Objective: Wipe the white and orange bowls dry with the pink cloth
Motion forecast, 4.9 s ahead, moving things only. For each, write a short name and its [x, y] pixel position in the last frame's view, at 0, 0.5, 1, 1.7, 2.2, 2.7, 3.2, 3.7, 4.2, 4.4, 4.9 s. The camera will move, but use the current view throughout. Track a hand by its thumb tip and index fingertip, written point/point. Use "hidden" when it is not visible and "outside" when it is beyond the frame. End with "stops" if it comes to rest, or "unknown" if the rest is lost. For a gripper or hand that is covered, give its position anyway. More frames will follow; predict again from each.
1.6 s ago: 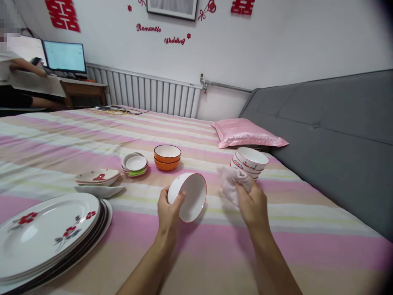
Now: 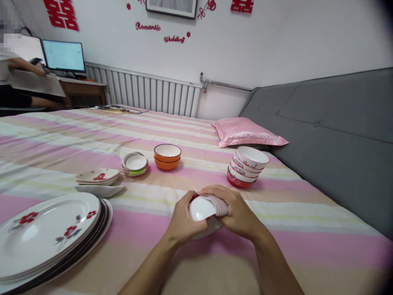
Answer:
white bowl with red rim: [204, 215] [204, 210] [194, 200] [190, 197] [201, 203] [204, 223] [203, 219] [196, 205] [190, 199] [188, 196] [196, 195]
pink cloth: [217, 205] [225, 194] [214, 207] [203, 213] [222, 202] [210, 202] [214, 204] [218, 195] [206, 212] [201, 213] [210, 208]
left hand: [206, 217]/[205, 202] [199, 209]/[199, 190] [178, 194]/[183, 181] [172, 195]/[175, 183] [197, 196]/[195, 183] [206, 212]/[203, 201] [202, 215]/[201, 204] [186, 199]/[189, 183] [175, 194]/[178, 181] [171, 194]/[174, 181] [185, 192]/[184, 175]
right hand: [217, 213]/[198, 194] [211, 199]/[207, 183] [204, 189]/[203, 181] [195, 197]/[197, 190] [212, 189]/[211, 182] [217, 209]/[196, 192] [212, 211]/[196, 193] [206, 189]/[204, 179] [200, 192]/[199, 187] [196, 194]/[195, 190] [203, 190]/[202, 186]

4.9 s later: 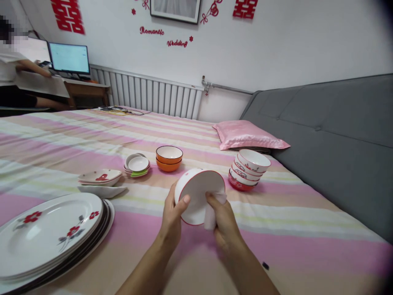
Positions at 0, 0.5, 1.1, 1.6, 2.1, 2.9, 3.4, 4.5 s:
white bowl with red rim: [199, 197] [203, 212] [206, 223] [207, 216] [201, 207] [188, 197] [194, 196] [205, 230]
pink cloth: [212, 211] [222, 193] [212, 208] [224, 202] [226, 194] [205, 213] [208, 212] [214, 204]
left hand: [189, 194]/[187, 177] [207, 207]/[201, 189] [202, 219]/[201, 209] [201, 221]/[206, 195] [190, 206]/[192, 184] [173, 199]/[172, 182] [182, 196]/[180, 178] [199, 215]/[201, 213]
right hand: [205, 192]/[204, 188] [217, 196]/[210, 180] [223, 212]/[199, 197] [220, 210]/[206, 189] [213, 193]/[210, 178] [195, 196]/[193, 191] [199, 197]/[198, 191] [222, 211]/[205, 197]

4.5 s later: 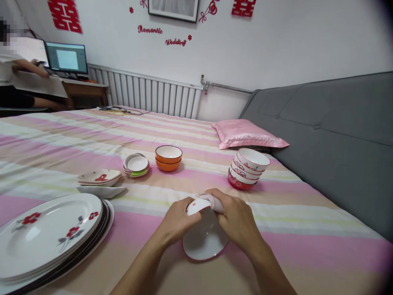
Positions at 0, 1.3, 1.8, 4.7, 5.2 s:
white bowl with red rim: [204, 229] [202, 211] [194, 203] [189, 197] [192, 198]
pink cloth: [213, 203] [227, 194] [219, 204] [189, 208] [186, 218]
left hand: [198, 215]/[201, 213] [195, 210]/[197, 190] [181, 200]/[186, 183] [180, 189]/[181, 192] [185, 190]/[185, 192]
right hand: [221, 211]/[204, 197] [212, 196]/[207, 179] [206, 195]/[203, 184] [204, 214]/[187, 192] [191, 220]/[178, 223]

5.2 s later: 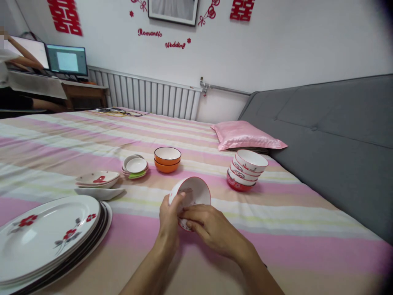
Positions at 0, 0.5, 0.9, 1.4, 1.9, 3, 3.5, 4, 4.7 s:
white bowl with red rim: [190, 200] [195, 204] [194, 205] [196, 204] [199, 205] [196, 203] [195, 202] [200, 212] [195, 204]
pink cloth: [185, 220] [187, 213] [194, 205] [196, 232] [203, 217] [196, 233] [191, 219] [199, 191] [191, 210]
left hand: [184, 192]/[183, 193] [188, 195]/[189, 195] [190, 196]/[188, 195] [192, 197]/[188, 193] [196, 201]/[190, 191] [194, 198]/[187, 190] [190, 193]/[187, 190] [192, 193]/[196, 195] [185, 190]/[187, 196]
right hand: [189, 222]/[176, 224] [190, 215]/[179, 220] [195, 209]/[188, 196] [188, 211]/[185, 205] [198, 195]/[195, 195] [185, 211]/[185, 206] [202, 214]/[189, 217] [197, 202]/[191, 205] [198, 214]/[188, 209]

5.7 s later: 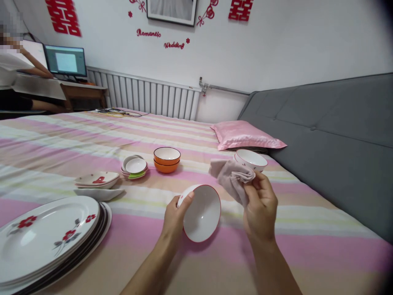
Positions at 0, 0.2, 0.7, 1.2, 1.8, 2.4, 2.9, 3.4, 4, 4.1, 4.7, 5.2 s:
white bowl with red rim: [200, 212] [201, 214] [200, 215] [205, 222] [205, 221] [209, 228] [208, 231] [207, 228] [203, 217] [200, 215] [190, 205] [187, 201]
pink cloth: [233, 178] [220, 178] [203, 189] [214, 200] [217, 201] [221, 204] [218, 207] [219, 207] [224, 199] [222, 199] [210, 210] [201, 215]
right hand: [244, 181]/[245, 171] [231, 184]/[228, 174] [210, 195]/[201, 181] [220, 188]/[209, 184] [222, 184]/[221, 187] [226, 181]/[220, 185] [211, 211]/[199, 196] [215, 212]/[198, 197] [211, 198]/[204, 187] [211, 197]/[205, 186] [201, 194]/[201, 189] [194, 199]/[194, 195]

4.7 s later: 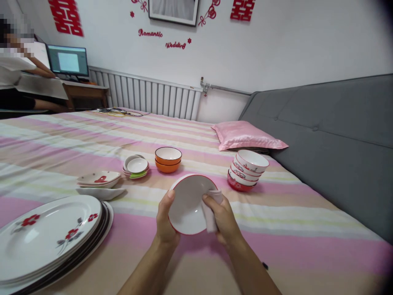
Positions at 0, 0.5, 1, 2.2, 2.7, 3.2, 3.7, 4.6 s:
white bowl with red rim: [192, 205] [189, 201] [194, 198] [205, 222] [206, 216] [197, 206] [190, 202] [197, 198]
pink cloth: [211, 211] [203, 216] [207, 213] [219, 211] [228, 200] [218, 210] [207, 216] [211, 213]
left hand: [173, 188]/[186, 183] [164, 195]/[174, 186] [185, 199]/[180, 180] [202, 225]/[206, 207] [199, 219]/[203, 192] [186, 204]/[188, 183] [175, 200]/[178, 180] [185, 196]/[181, 178]
right hand: [203, 195]/[203, 190] [196, 199]/[196, 195] [199, 197]/[199, 192] [222, 222]/[198, 198] [219, 208]/[208, 187] [210, 196]/[206, 185] [199, 200]/[198, 194] [203, 200]/[202, 194]

